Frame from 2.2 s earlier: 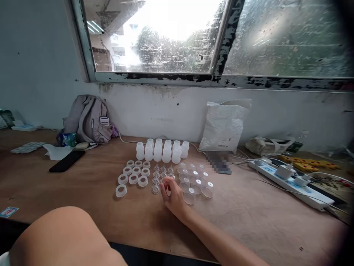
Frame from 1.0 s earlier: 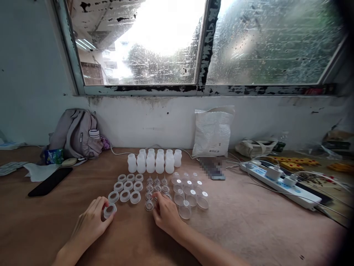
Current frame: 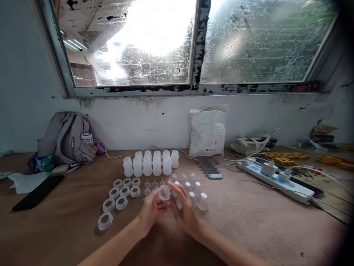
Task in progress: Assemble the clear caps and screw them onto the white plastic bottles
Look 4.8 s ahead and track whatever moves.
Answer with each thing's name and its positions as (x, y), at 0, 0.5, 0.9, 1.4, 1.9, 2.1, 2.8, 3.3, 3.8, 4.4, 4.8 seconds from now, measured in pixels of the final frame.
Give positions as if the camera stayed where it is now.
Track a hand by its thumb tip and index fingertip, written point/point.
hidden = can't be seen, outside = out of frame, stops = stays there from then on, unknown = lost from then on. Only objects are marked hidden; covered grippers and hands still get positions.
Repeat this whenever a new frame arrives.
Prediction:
translucent screw collar ring: (164, 194) (163, 197) (164, 197) (166, 197) (167, 201) (166, 202) (166, 203) (164, 207) (165, 203) (167, 208) (166, 209)
clear silicone nipple: (164, 193) (163, 196) (164, 196) (166, 197) (167, 202) (166, 206) (166, 205) (165, 211) (165, 206) (167, 210) (166, 211)
left hand: (159, 185)/(167, 190) (160, 191)/(168, 198) (161, 194)/(164, 192) (161, 192)/(166, 193) (164, 202)/(166, 200) (164, 204)/(164, 202) (164, 209)/(164, 203) (163, 211)/(165, 203) (163, 207)/(165, 202) (165, 212)/(166, 208) (165, 212)/(165, 211)
right hand: (174, 193)/(169, 180) (170, 209)/(161, 196) (170, 210)/(163, 198) (175, 205)/(167, 196) (172, 201)/(168, 197) (171, 205)/(166, 199) (172, 208)/(167, 200) (170, 212)/(166, 203) (172, 210)/(167, 199) (172, 210)/(169, 206) (171, 210)/(168, 207)

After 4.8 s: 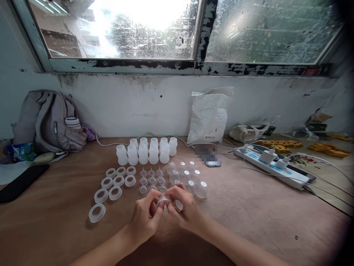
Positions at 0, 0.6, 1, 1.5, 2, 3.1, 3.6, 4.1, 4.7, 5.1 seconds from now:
translucent screw collar ring: (163, 202) (165, 203) (164, 203) (164, 199) (163, 201) (173, 183) (172, 184) (172, 177) (167, 189) (166, 190)
clear silicone nipple: (164, 205) (165, 205) (164, 205) (164, 204) (163, 204) (178, 180) (177, 182) (178, 178) (173, 184) (171, 186)
white plastic bottle: (122, 155) (122, 155) (122, 155) (122, 155) (122, 155) (122, 155) (121, 155) (151, 195) (152, 204) (150, 205)
left hand: (162, 206)/(163, 205) (163, 204)/(163, 207) (162, 204)/(162, 206) (162, 204)/(162, 199) (160, 203)/(160, 197) (153, 182)/(155, 171) (126, 156)/(120, 146) (153, 190)/(154, 173) (161, 202)/(162, 195) (159, 201)/(161, 195)
right hand: (170, 204)/(167, 201) (169, 204)/(167, 203) (170, 204)/(167, 202) (171, 205)/(165, 197) (169, 207)/(165, 199) (180, 174)/(179, 180) (179, 176)/(178, 180) (183, 178)/(181, 178) (177, 184)/(174, 182) (175, 182)/(173, 185)

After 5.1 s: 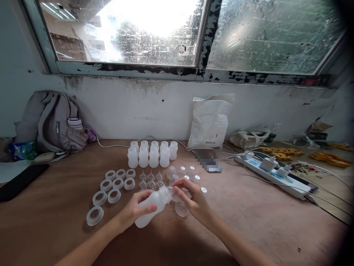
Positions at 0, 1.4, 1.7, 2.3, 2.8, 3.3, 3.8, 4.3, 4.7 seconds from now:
translucent screw collar ring: (165, 194) (166, 204) (167, 205) (166, 204) (164, 200) (170, 203) (166, 202) (163, 202) (164, 208)
clear silicone nipple: (171, 191) (172, 201) (172, 202) (172, 201) (169, 196) (173, 196) (169, 199) (171, 199) (171, 206)
white plastic bottle: (149, 209) (148, 215) (148, 216) (148, 217) (148, 217) (162, 235) (159, 217) (149, 210) (148, 213)
clear dome cap: (181, 208) (181, 208) (181, 208) (181, 208) (181, 208) (181, 208) (182, 209) (183, 209) (187, 203)
left hand: (158, 205)/(161, 200) (158, 213)/(161, 209) (159, 212)/(162, 210) (158, 212)/(161, 209) (155, 206)/(162, 207) (171, 239)/(175, 226) (164, 223)/(162, 208) (152, 219)/(151, 202) (150, 222)/(153, 203)
right hand: (175, 187)/(173, 189) (173, 191)/(181, 201) (172, 190)/(185, 201) (173, 192)/(183, 202) (169, 207)/(165, 185) (169, 206)/(163, 192) (152, 204)/(152, 202) (187, 217)/(177, 200) (190, 210)/(191, 198)

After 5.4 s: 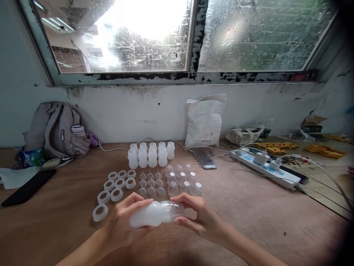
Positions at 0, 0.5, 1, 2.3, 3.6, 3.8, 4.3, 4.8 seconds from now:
translucent screw collar ring: (165, 211) (172, 241) (168, 205) (120, 151) stops
translucent screw collar ring: (100, 212) (100, 212) (100, 212) (100, 212) (100, 212) (100, 212) (114, 197) (135, 204)
clear silicone nipple: (173, 211) (183, 242) (177, 205) (120, 147) stops
clear silicone nipple: (142, 191) (142, 191) (142, 191) (142, 191) (142, 191) (142, 191) (142, 191) (149, 207)
white plastic bottle: (147, 216) (146, 248) (151, 204) (122, 159) stops
clear dome cap: (174, 211) (184, 241) (178, 205) (120, 148) stops
left hand: (149, 226)/(153, 201) (149, 257)/(155, 225) (148, 214)/(155, 191) (125, 156)/(116, 140) (119, 158)/(110, 141) (111, 188)/(108, 187) (116, 201)/(115, 193) (137, 210)/(140, 198)
right hand: (175, 221)/(171, 204) (185, 261)/(177, 230) (183, 216)/(171, 205) (178, 191)/(174, 182) (173, 205)/(166, 198) (174, 206)/(166, 199) (146, 198)/(144, 185) (151, 208)/(149, 203)

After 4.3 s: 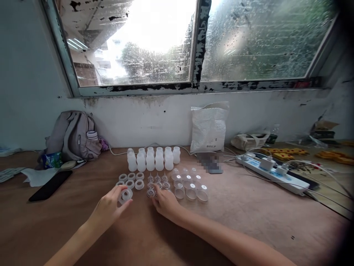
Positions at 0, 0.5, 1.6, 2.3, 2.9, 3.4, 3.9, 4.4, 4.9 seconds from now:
translucent screw collar ring: (126, 195) (146, 201) (159, 202) (162, 200) (162, 199) (163, 203) (161, 197) stops
clear silicone nipple: (151, 192) (158, 206) (161, 198) stops
left hand: (129, 199)/(127, 191) (148, 206)/(150, 196) (159, 193)/(159, 199) (161, 197)/(163, 196) (161, 196)/(162, 197) (161, 199)/(161, 199) (160, 201)/(161, 195) stops
right hand: (155, 198)/(153, 187) (160, 207)/(158, 203) (167, 206)/(160, 199) (163, 196)/(163, 196) (163, 196)/(163, 197) (164, 198)/(165, 199) (165, 201)/(162, 194) stops

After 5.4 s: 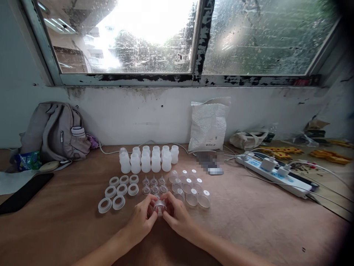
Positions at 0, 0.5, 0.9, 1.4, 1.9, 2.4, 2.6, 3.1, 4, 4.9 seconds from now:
translucent screw collar ring: (160, 206) (164, 204) (164, 204) (163, 209) (163, 205) (163, 206) (163, 210) (165, 210) (163, 204) (167, 207)
clear silicone nipple: (160, 208) (164, 205) (164, 203) (163, 207) (163, 206) (163, 206) (163, 209) (165, 214) (163, 206) (169, 206)
left hand: (157, 210)/(159, 205) (161, 204)/(163, 202) (163, 200)/(162, 204) (163, 206)/(163, 208) (161, 207)/(161, 204) (159, 208)/(161, 206) (161, 207)/(160, 209) (159, 216)/(163, 206) (159, 204)/(159, 201) (148, 177)/(148, 178)
right hand: (166, 212)/(161, 205) (169, 207)/(165, 201) (166, 204)/(163, 202) (166, 206)/(165, 206) (166, 207)/(165, 203) (168, 210)/(164, 204) (166, 209)/(164, 209) (171, 216)/(164, 202) (167, 205)/(165, 201) (171, 204)/(172, 205)

